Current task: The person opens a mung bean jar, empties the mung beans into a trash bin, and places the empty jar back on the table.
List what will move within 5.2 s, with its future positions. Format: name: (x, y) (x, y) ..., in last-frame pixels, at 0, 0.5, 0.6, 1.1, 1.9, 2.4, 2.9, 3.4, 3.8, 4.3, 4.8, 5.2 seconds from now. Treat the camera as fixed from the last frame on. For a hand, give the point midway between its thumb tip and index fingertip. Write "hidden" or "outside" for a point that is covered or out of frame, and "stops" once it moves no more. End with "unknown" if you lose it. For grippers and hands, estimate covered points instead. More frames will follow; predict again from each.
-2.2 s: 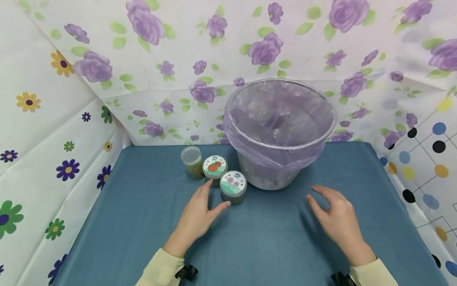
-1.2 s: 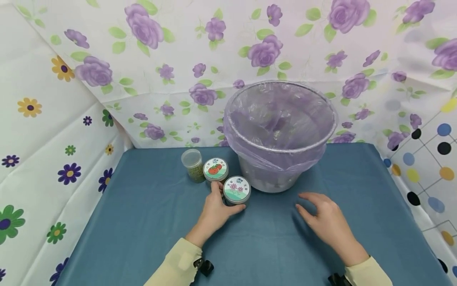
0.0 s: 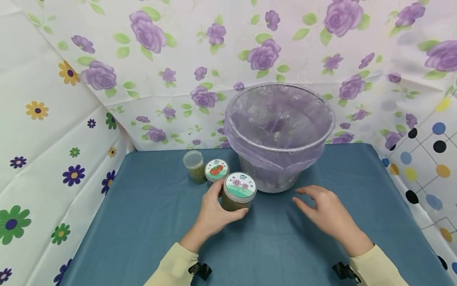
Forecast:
clear jar of mung beans: (237, 196) (243, 197) (245, 197) (252, 201) (259, 202) (261, 207) (258, 206) (258, 205) (257, 205) (259, 199) (258, 202) (258, 204)
jar lid with purple flower label: (240, 186) (248, 191) (250, 192) (261, 197) (268, 201) (270, 204) (268, 204) (270, 204) (268, 204) (269, 196) (268, 199) (268, 202)
left hand: (237, 193) (243, 195) (245, 195) (253, 199) (257, 200) (259, 204) (259, 204) (261, 206) (260, 206) (256, 196) (258, 202) (258, 204)
right hand: (288, 195) (285, 194) (285, 194) (273, 189) (261, 197) (261, 202) (259, 201) (261, 200) (261, 201) (260, 193) (259, 199) (260, 200)

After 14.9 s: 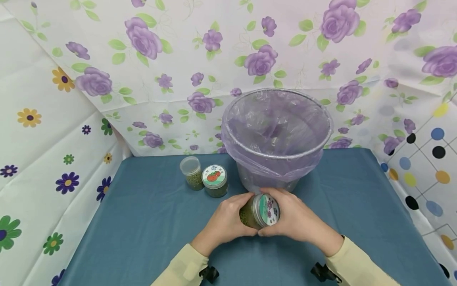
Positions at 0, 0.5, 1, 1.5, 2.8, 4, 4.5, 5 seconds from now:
jar lid with purple flower label: (268, 211) (266, 210) (267, 210) (266, 209) (269, 209) (308, 196) (333, 181) (343, 183)
right hand: (255, 206) (256, 202) (256, 203) (256, 200) (256, 206) (299, 192) (326, 176) unknown

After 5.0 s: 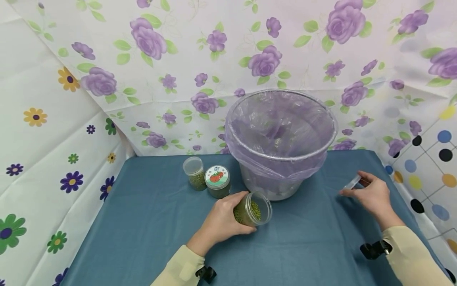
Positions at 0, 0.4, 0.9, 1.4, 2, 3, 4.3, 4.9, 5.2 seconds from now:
clear jar of mung beans: (253, 210) (253, 210) (253, 211) (252, 210) (250, 209) (237, 201) (208, 176) (195, 137) (204, 120)
jar lid with purple flower label: (347, 185) (355, 187) (360, 194) (358, 198) stops
left hand: (250, 208) (251, 209) (250, 209) (249, 209) (248, 208) (236, 200) (209, 175) (199, 138) (206, 124)

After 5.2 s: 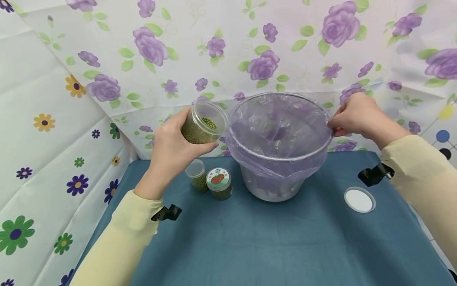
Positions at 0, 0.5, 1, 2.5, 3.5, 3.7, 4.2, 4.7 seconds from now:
clear jar of mung beans: (204, 123) (217, 117) (223, 114) (230, 117) (230, 112) (231, 112) (232, 111) (233, 108)
left hand: (206, 127) (216, 120) (218, 118) (224, 118) (222, 113) (222, 112) (224, 111) (225, 108)

